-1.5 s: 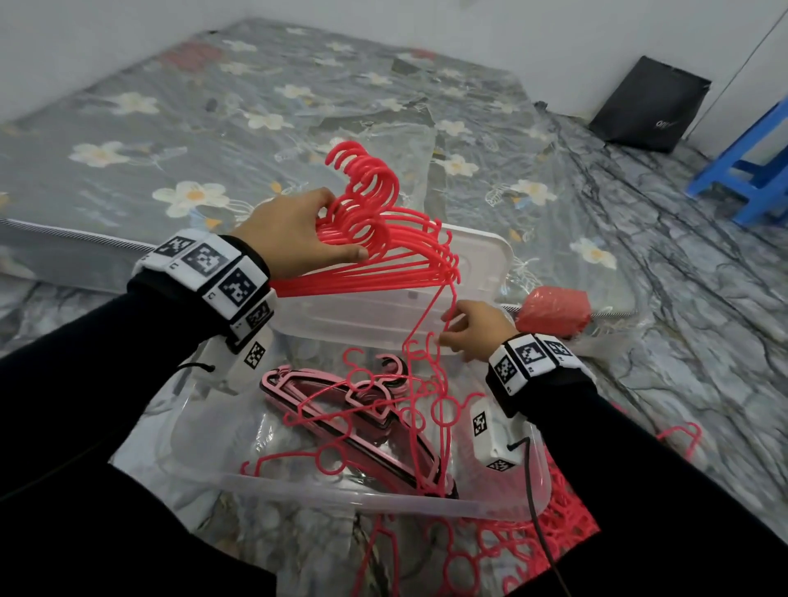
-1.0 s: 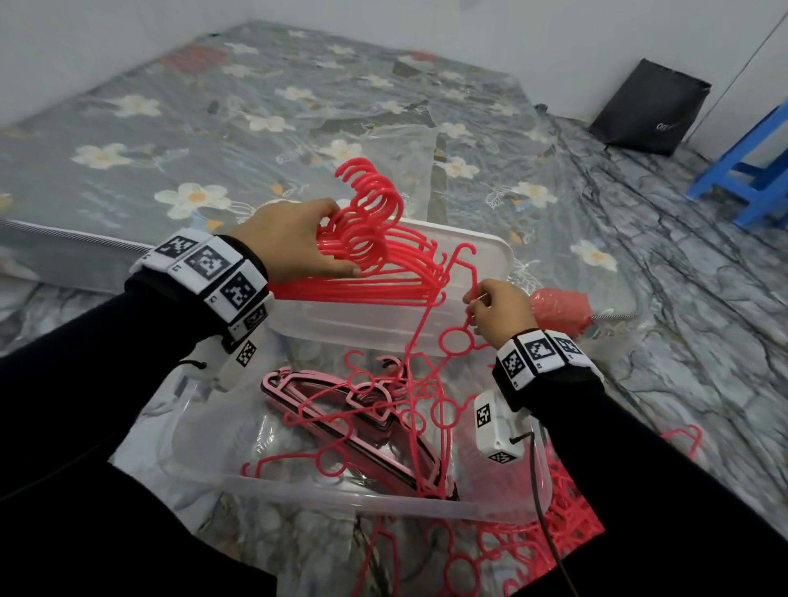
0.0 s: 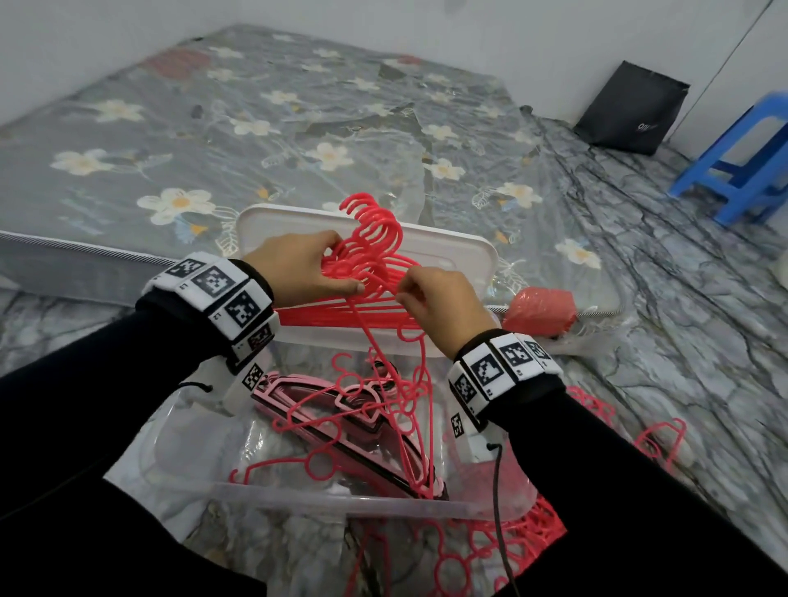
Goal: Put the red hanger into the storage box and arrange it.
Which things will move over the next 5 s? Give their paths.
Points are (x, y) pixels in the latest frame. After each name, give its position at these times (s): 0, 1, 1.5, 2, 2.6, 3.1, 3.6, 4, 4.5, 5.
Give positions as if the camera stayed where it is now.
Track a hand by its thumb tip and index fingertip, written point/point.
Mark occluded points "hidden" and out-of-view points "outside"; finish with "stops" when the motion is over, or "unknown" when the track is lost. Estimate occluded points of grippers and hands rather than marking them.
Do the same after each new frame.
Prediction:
bunch of red hangers: (366, 273) (305, 197) (317, 196) (398, 238) (386, 233) (397, 243) (391, 234) (362, 234) (384, 267) (375, 274)
red plastic hanger: (392, 322) (393, 275) (415, 277) (423, 274) (410, 255) (416, 263) (410, 261) (375, 287) hidden hidden
red plastic hanger: (414, 418) (414, 418) (414, 418) (414, 418) (354, 354) (348, 356) (359, 372) (411, 344) (415, 361) (431, 330)
left hand: (363, 285)/(339, 257) (324, 201)/(276, 187) (336, 203)/(286, 182) (410, 268)/(370, 238) (383, 229)/(353, 227) (391, 240)/(362, 230) (386, 239)/(355, 221) (366, 249)/(329, 220) (382, 270)/(354, 245) (379, 279)/(343, 263)
right hand: (398, 291)/(401, 288) (427, 283)/(420, 274) (415, 278)/(407, 271) (396, 268)/(400, 267) (366, 334)/(360, 318) (356, 324)/(343, 323) (374, 352)/(363, 347) (429, 321)/(429, 318) (434, 334)/(418, 336) (448, 306)/(436, 307)

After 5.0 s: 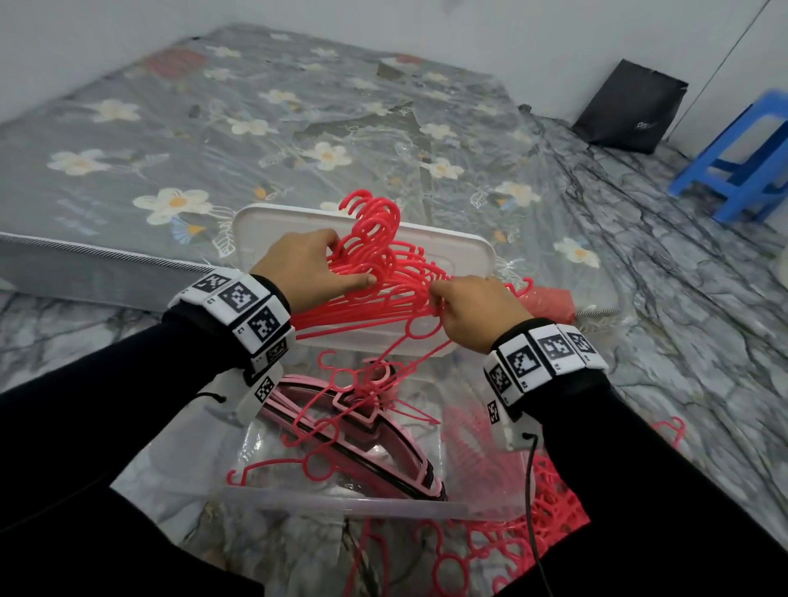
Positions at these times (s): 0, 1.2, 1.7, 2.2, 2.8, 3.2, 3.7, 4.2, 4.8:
bunch of red hangers: (372, 273) (377, 272) (388, 274) (399, 295) (390, 315) (393, 289) (356, 278) (372, 266) (373, 246)
red plastic hanger: (428, 330) (389, 306) hidden hidden hidden hidden hidden hidden hidden
red plastic hanger: hidden (396, 432) (396, 432) (396, 432) (396, 432) (396, 432) (396, 432) (375, 431) (366, 380)
left hand: (376, 278)/(340, 263) (388, 247)/(365, 266) (392, 290)/(378, 266) (409, 328)/(394, 284) (361, 308)/(375, 284) (360, 283)/(347, 281) (317, 277)/(309, 273) (343, 265)/(335, 267) (377, 272)/(339, 240)
right hand: (446, 305)/(433, 306) (408, 283)/(407, 270) (418, 284)/(420, 228) (439, 285)/(426, 277) (424, 304)/(411, 302) (418, 292)/(411, 264) (413, 338)/(440, 318) (378, 413)/(380, 398) (388, 380)/(391, 371)

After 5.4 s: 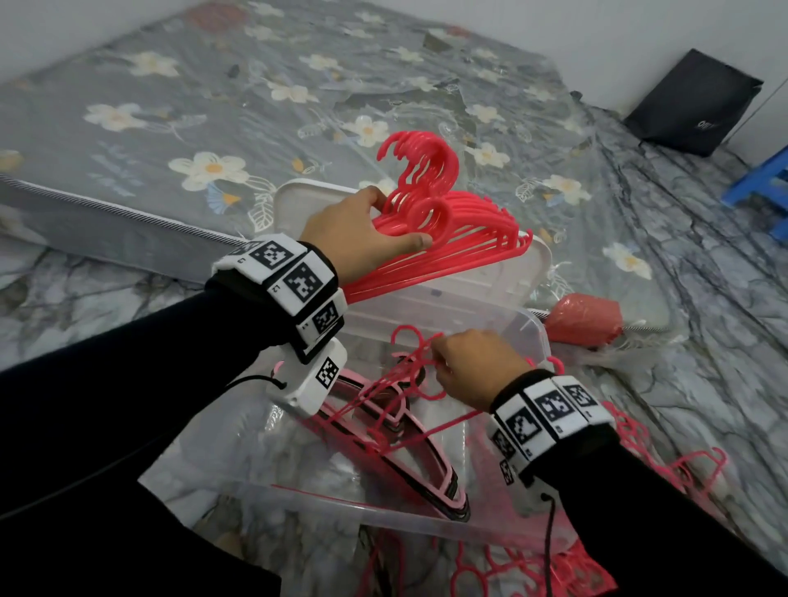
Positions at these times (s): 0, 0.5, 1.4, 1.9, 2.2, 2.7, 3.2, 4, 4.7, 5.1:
bunch of red hangers: (428, 228) (434, 234) (423, 251) (408, 267) (407, 243) (433, 256) (425, 241) (433, 242) (422, 226) (442, 249)
red plastic hanger: (431, 396) (426, 441) (442, 384) (453, 387) (455, 349) (454, 293) hidden hidden hidden hidden
red plastic hanger: (376, 406) (365, 426) (398, 394) (406, 410) (379, 465) (379, 465) (379, 465) (343, 445) (440, 326) (459, 285)
left hand: (433, 236)/(393, 216) (435, 244)/(401, 225) (423, 285)/(384, 233) (402, 297)/(371, 246) (419, 260)/(371, 225) (452, 271)/(410, 239) (388, 257)/(386, 219) (394, 252)/(394, 215) (432, 249)/(384, 202) (437, 277)/(408, 224)
right hand: (436, 358)/(436, 353) (421, 397)/(431, 400) (427, 345)/(405, 304) (441, 345)/(411, 307) (450, 318)/(446, 312) (463, 245)/(463, 239) (446, 280)/(459, 285) (373, 415)/(366, 407) (496, 301)/(486, 300) (506, 266)/(494, 263)

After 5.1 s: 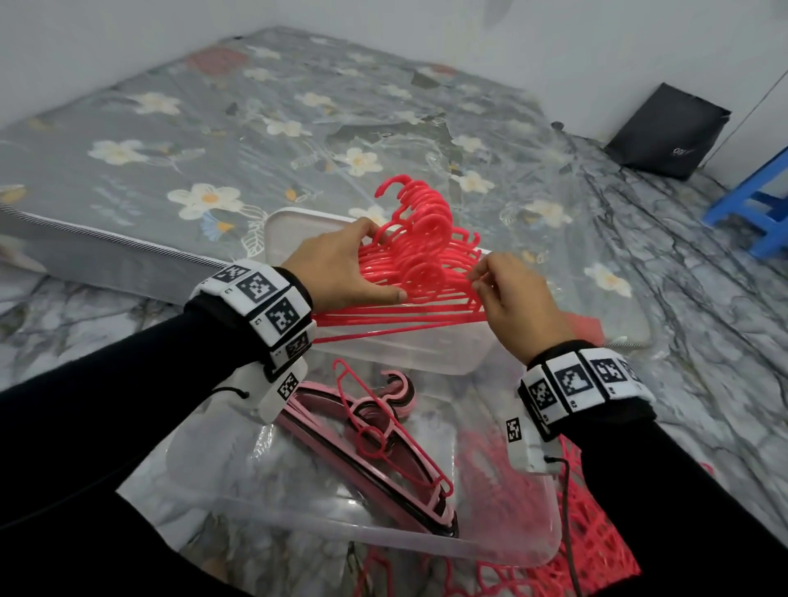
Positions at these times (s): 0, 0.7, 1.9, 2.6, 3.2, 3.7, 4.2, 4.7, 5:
bunch of red hangers: (419, 271) (412, 264) (397, 238) (399, 248) (414, 266) (420, 268) (417, 273) stops
red plastic hanger: (384, 431) (369, 409) (384, 375) (425, 296) (429, 313) (434, 314) hidden hidden hidden
red plastic hanger: hidden hidden (387, 433) (387, 433) (387, 433) (387, 433) (387, 433) (367, 412) (360, 390)
left hand: (413, 297)/(387, 248) (381, 275)/(375, 237) (375, 250)/(360, 214) (373, 268)/(362, 231) (397, 294)/(385, 252) (432, 298)/(390, 253) (394, 287)/(382, 251) (381, 288)/(382, 247) (382, 290)/(382, 251)
right hand: (480, 285)/(469, 282) (377, 492)/(384, 468) (424, 386)/(408, 367) (434, 288)/(432, 299) (433, 289)/(437, 297) (430, 291)/(432, 301) (447, 314)/(447, 321) (371, 415)/(366, 416) (345, 426)/(343, 421)

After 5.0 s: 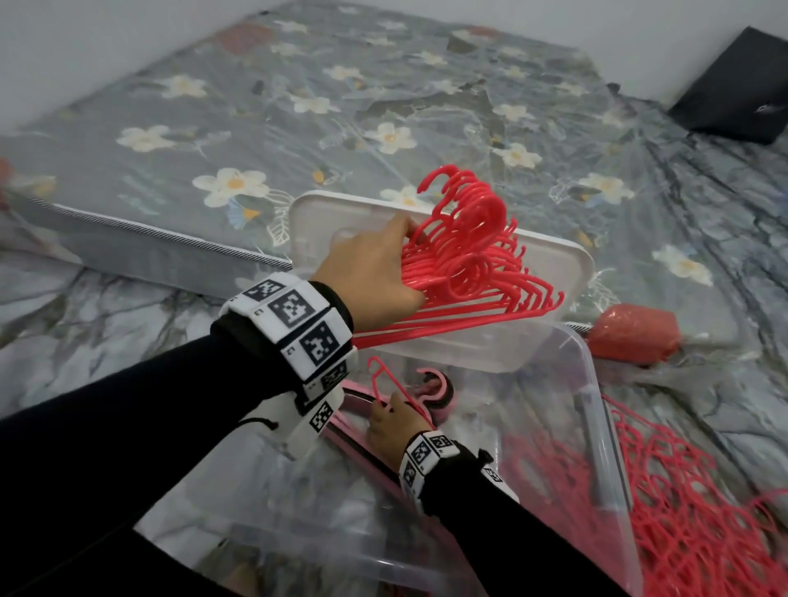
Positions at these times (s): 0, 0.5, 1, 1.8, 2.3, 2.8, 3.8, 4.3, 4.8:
bunch of red hangers: (465, 271) (470, 271) (477, 258) (469, 261) (468, 256) (463, 228) (461, 280) (461, 308) (470, 334)
red plastic hanger: (394, 396) (452, 441) (423, 425) (422, 396) (414, 391) (386, 379) (484, 370) hidden hidden
left hand: (421, 287)/(421, 240) (424, 284)/(425, 237) (423, 279)/(427, 225) (420, 278)/(423, 227) (418, 272)/(420, 222) (417, 251)/(412, 199) (472, 335)/(430, 258) (427, 326)/(424, 272) (435, 361)/(432, 306)
right hand: (378, 431)/(375, 424) (422, 411)/(422, 401) (403, 419)/(399, 414) (407, 421)/(407, 411) (402, 424)/(406, 417) (422, 405)/(413, 393) (532, 304)/(527, 299) (487, 328)/(507, 276) (517, 327)/(505, 315)

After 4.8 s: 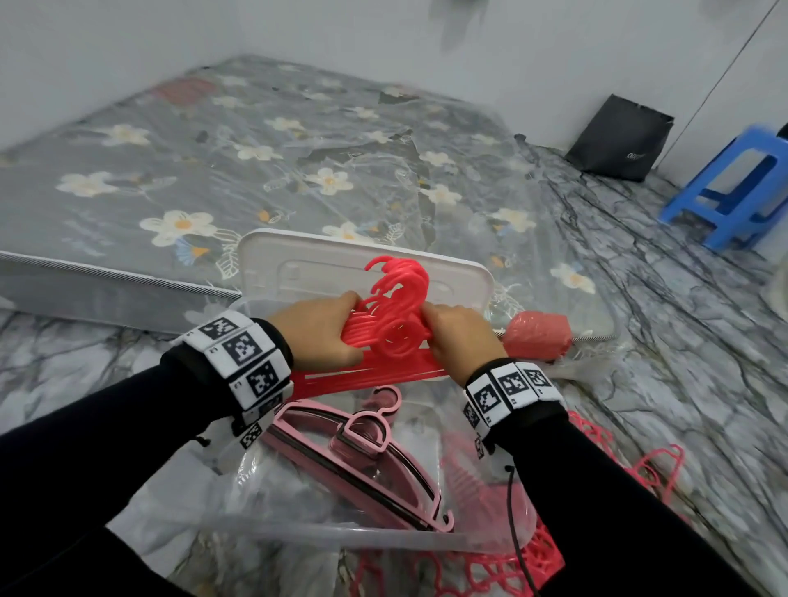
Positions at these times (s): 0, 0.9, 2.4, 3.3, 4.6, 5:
bunch of red hangers: (394, 335) (359, 394) hidden hidden (320, 508) (320, 508)
stack of pink and black hangers: (357, 457) (357, 457) (357, 457) (346, 432) hidden hidden
left hand: (365, 356)/(363, 315) (307, 383)/(321, 380) unknown
right hand: (429, 327)/(421, 319) (373, 395)/(374, 387) unknown

